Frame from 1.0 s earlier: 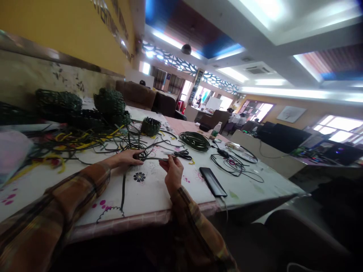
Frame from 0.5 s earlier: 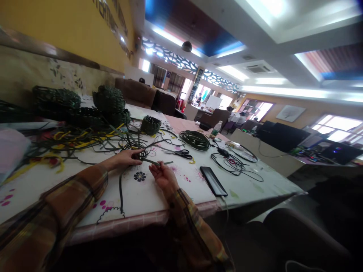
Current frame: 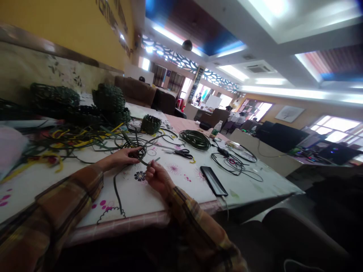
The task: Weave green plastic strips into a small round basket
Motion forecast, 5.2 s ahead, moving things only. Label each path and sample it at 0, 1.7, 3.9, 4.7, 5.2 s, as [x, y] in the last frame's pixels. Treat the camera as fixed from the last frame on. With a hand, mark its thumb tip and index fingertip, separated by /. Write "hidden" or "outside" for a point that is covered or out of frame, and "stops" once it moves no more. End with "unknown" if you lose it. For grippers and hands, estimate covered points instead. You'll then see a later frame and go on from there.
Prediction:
round green woven basket base with loose strips: [138, 153] [138, 154] [131, 154] stops
left hand: [140, 162]/[142, 148] [132, 142]/[134, 147] [132, 150]/[134, 141] [131, 146]/[137, 145] unknown
right hand: [150, 160]/[151, 165] [143, 165]/[150, 149] [143, 166]/[144, 153] [143, 168]/[144, 153] [139, 173]/[143, 155]

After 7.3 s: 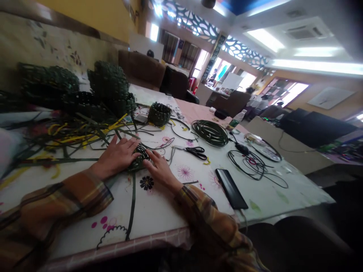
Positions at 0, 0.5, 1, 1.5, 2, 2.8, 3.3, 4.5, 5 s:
left hand: [139, 153]/[143, 141] [132, 170]/[139, 142] [120, 186]/[141, 151] [123, 184]/[139, 151] [125, 175]/[132, 142] [120, 175]/[126, 140] [120, 177]/[135, 145] [124, 177]/[139, 144] [124, 169]/[138, 151]
right hand: [140, 163]/[145, 150] [128, 178]/[145, 148] [127, 183]/[145, 149] [127, 182]/[145, 149] [127, 182]/[144, 149] [127, 183]/[145, 150] [128, 182]/[145, 150] [128, 182]/[145, 149] [143, 166]/[144, 150]

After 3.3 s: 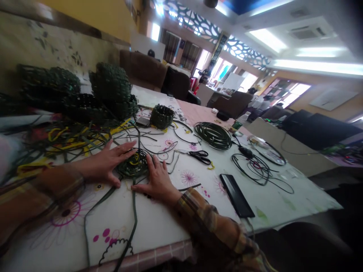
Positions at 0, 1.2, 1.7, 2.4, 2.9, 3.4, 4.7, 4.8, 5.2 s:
left hand: [122, 183]/[138, 149] [126, 183]/[142, 149] [126, 175]/[141, 155] [132, 176]/[144, 151] [134, 176]/[144, 151] [134, 176]/[146, 153] stops
right hand: [131, 189]/[148, 155] [131, 188]/[148, 154] [147, 173]/[147, 155] [162, 163]/[158, 164] [163, 166]/[162, 170] [152, 175]/[155, 178] [152, 171]/[152, 177] [153, 171]/[154, 174] [157, 170]/[157, 173]

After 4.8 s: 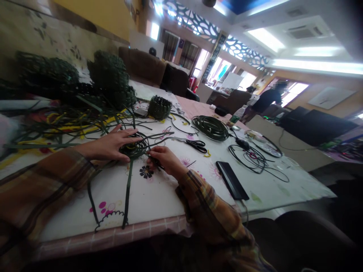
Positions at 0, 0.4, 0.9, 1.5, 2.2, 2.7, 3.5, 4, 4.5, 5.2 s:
left hand: [129, 158]/[141, 140] [131, 158]/[141, 139] [133, 159]/[142, 137] [132, 158]/[142, 136] [132, 158]/[142, 136] [133, 159]/[144, 149] [127, 161]/[148, 152] [131, 160]/[146, 152] [137, 161]/[145, 152] [127, 160]/[141, 151]
right hand: [148, 153]/[150, 156] [153, 153]/[153, 157] [162, 152]/[159, 155] [163, 147]/[160, 150] [164, 142]/[162, 146] [159, 147]/[158, 152] [154, 153]/[157, 155] [149, 155]/[151, 156] unknown

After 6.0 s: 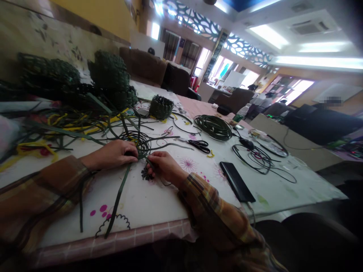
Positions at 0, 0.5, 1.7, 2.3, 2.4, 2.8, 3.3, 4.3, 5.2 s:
round green woven basket base with loose strips: [134, 145] [132, 145] [138, 141] [141, 141] [141, 141] [141, 141] [141, 141] [136, 145] [134, 150]
left hand: [138, 159]/[136, 160] [140, 167]/[139, 161] [131, 147]/[136, 147] [136, 148]/[135, 148] [136, 147]/[135, 148] [140, 155]/[140, 152] [139, 155]/[140, 154] [133, 159]/[136, 160] [133, 168]/[136, 166]
right hand: [145, 156]/[150, 160] [148, 156]/[149, 157] [150, 150]/[147, 153] [149, 147]/[148, 148] [150, 147]/[148, 148] [148, 148]/[146, 150] [147, 150]/[146, 151] [144, 161]/[151, 163] [145, 167]/[149, 173]

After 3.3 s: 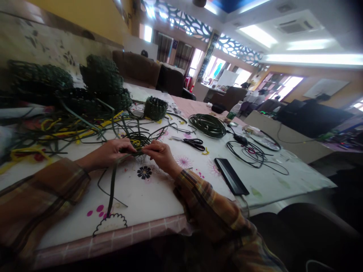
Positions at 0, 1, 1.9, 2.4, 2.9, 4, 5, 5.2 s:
round green woven basket base with loose strips: [136, 142] [131, 146] [129, 151] stops
left hand: [134, 155]/[135, 155] [128, 159]/[132, 160] [128, 169]/[132, 166] [129, 166]/[130, 168] [128, 166]/[129, 168] [127, 164]/[128, 166] [128, 159]/[134, 162] [128, 159]/[133, 163]
right hand: [142, 150]/[141, 151] [139, 161]/[146, 163] [141, 167]/[144, 173] [139, 168]/[140, 171] [139, 168]/[140, 171] [144, 170]/[140, 171] stops

